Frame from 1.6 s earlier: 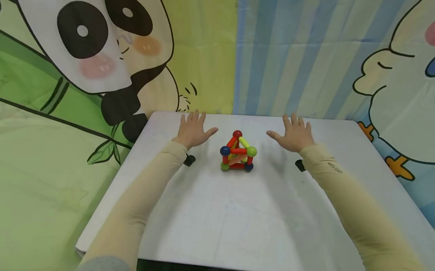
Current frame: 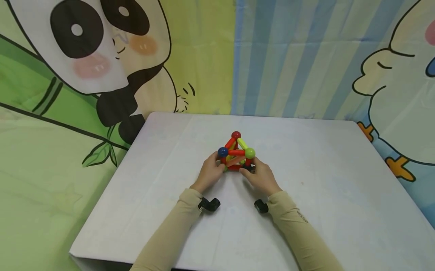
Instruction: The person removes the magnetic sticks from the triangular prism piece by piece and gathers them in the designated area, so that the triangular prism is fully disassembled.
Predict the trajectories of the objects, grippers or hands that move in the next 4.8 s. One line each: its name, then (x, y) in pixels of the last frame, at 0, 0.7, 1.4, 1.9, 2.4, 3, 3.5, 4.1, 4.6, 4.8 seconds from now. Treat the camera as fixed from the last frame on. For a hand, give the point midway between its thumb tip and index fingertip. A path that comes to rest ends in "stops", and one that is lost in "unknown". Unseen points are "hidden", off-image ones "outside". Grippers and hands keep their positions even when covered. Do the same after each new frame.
green magnetic ball: (249, 153) (247, 154) (244, 154) (243, 154) (242, 153) (248, 153) (256, 151) (266, 142) (252, 137) (249, 137)
left hand: (222, 159) (222, 152) (237, 155) (236, 156) (236, 156) (234, 154) (233, 153) (223, 150) (217, 147) (218, 147)
right hand: (242, 166) (245, 154) (240, 154) (241, 153) (241, 152) (246, 151) (256, 150) (265, 141) (251, 136) (249, 136)

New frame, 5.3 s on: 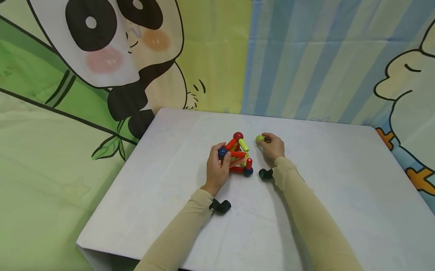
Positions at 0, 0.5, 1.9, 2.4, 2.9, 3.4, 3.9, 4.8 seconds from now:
magnetic stick-and-ball prism: (237, 158) (237, 158) (236, 161) (233, 162) (231, 164) (231, 164) (232, 163) (226, 162)
lime-yellow magnetic stick: (243, 145) (244, 145) (250, 146) (252, 147) (255, 147) (253, 146) (252, 146) (264, 143)
red magnetic ball: (238, 136) (238, 136) (240, 140) (240, 141) (242, 144) (240, 144) (239, 143) (236, 142)
red magnetic stick: (238, 154) (238, 154) (234, 157) (232, 158) (231, 158) (229, 156) (230, 158) (225, 156)
left hand: (227, 148) (227, 148) (225, 150) (223, 148) (221, 147) (228, 142) (238, 144) (220, 142)
right hand: (259, 137) (263, 137) (248, 146) (249, 148) (253, 147) (252, 147) (251, 147) (265, 144)

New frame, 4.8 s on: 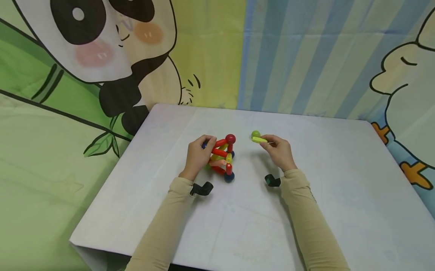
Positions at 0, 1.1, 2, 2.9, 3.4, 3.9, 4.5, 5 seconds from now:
lime-yellow magnetic stick: (259, 139) (285, 138) stops
red magnetic ball: (230, 139) (231, 139) (231, 139) (234, 141) (238, 146) stops
red magnetic stick: (220, 142) (220, 143) (220, 143) (223, 144) (226, 147) stops
red magnetic stick: (220, 152) (221, 153) (221, 153) (221, 156) (222, 159) stops
left hand: (215, 138) (214, 141) (214, 142) (216, 146) (218, 149) stops
right hand: (260, 140) (289, 139) (290, 140) (254, 143) (235, 146) stops

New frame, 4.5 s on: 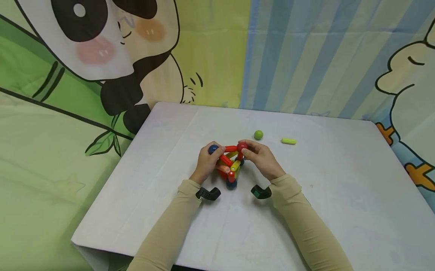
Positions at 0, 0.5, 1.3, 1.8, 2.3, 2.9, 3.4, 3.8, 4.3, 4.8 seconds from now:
red magnetic ball: (242, 147) (242, 147) (243, 147) (243, 147) (258, 144) (261, 144) (252, 140) (246, 139) stops
right hand: (239, 146) (240, 146) (240, 146) (240, 146) (257, 142) (258, 143) (252, 140) (245, 139) stops

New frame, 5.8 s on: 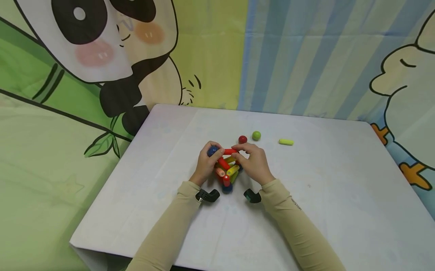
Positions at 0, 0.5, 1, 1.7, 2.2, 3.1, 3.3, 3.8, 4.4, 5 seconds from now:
red magnetic stick: (230, 151) (232, 151) (241, 145) (274, 150) (286, 149) stops
left hand: (221, 149) (219, 146) (217, 146) (218, 146) (218, 146) (219, 146) (219, 146) (220, 146) (219, 145) (214, 143)
right hand: (231, 151) (233, 151) (244, 146) (277, 150) (291, 149) (291, 148) (294, 147) (273, 155) (240, 161) (226, 160)

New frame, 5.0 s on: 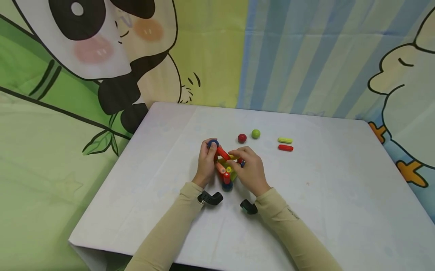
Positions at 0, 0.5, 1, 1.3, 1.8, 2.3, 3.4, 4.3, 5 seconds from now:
red magnetic stick: (224, 154) (223, 153) (232, 150) (239, 150) (263, 153) (277, 155) (288, 155) stops
left hand: (213, 141) (214, 141) (219, 144) (219, 143) (219, 144) (219, 144) (221, 145) (226, 153) (229, 157)
right hand: (226, 158) (224, 156) (231, 151) (239, 151) (263, 153) (278, 154) (291, 155) (266, 158) (242, 158)

